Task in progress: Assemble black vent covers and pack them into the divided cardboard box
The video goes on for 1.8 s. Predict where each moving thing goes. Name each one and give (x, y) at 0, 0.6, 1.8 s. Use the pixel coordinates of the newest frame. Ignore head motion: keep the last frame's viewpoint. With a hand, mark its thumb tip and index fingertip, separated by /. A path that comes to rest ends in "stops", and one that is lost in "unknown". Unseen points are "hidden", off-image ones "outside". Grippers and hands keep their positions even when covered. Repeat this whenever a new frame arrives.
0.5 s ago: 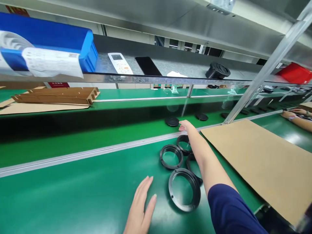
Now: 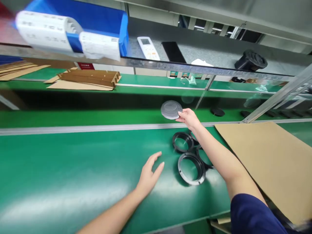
round black vent cover: (171, 110) (142, 161) (148, 162)
left hand: (162, 164)/(160, 153) (124, 153)/(142, 147) (133, 151)/(149, 156)
right hand: (177, 112)/(180, 113) (151, 170)/(154, 157) (164, 161)/(154, 156)

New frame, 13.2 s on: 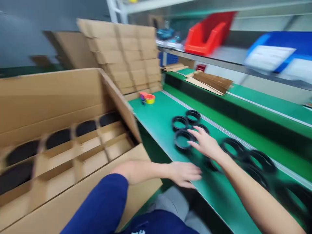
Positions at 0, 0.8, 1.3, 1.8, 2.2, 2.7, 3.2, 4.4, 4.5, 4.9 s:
round black vent cover: outside outside outside (264, 178) (226, 174) (226, 198) (226, 197) (208, 164) (208, 164) (209, 167)
left hand: (196, 192)/(202, 181) (242, 217)/(243, 212) unknown
right hand: (191, 143)/(189, 133) outside unknown

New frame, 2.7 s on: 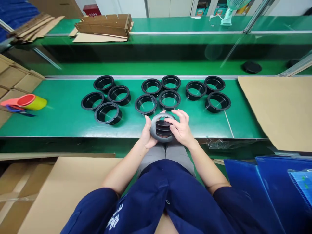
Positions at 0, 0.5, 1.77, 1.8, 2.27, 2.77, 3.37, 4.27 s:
round black vent cover: (163, 127) (164, 126) (138, 117) (136, 117) (136, 119) (140, 127) (123, 137) (131, 133)
left hand: (146, 114)/(164, 112) (149, 112)/(168, 113) (111, 128)/(125, 131) (112, 129)/(125, 132) (125, 125)/(126, 121) (137, 141)/(118, 113) (100, 132)/(107, 125) (113, 131)/(115, 121)
right hand: (170, 126)/(164, 121) (180, 121)/(170, 120) (132, 129)/(135, 108) (131, 127)/(134, 107) (141, 113)/(143, 102) (143, 128)/(148, 115) (132, 137)/(132, 124) (140, 132)/(140, 121)

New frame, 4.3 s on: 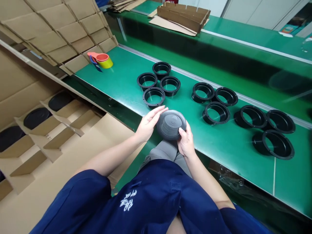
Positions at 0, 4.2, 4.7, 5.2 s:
right hand: (180, 129)/(182, 118) outside/(302, 170) outside/(301, 170) outside/(299, 171)

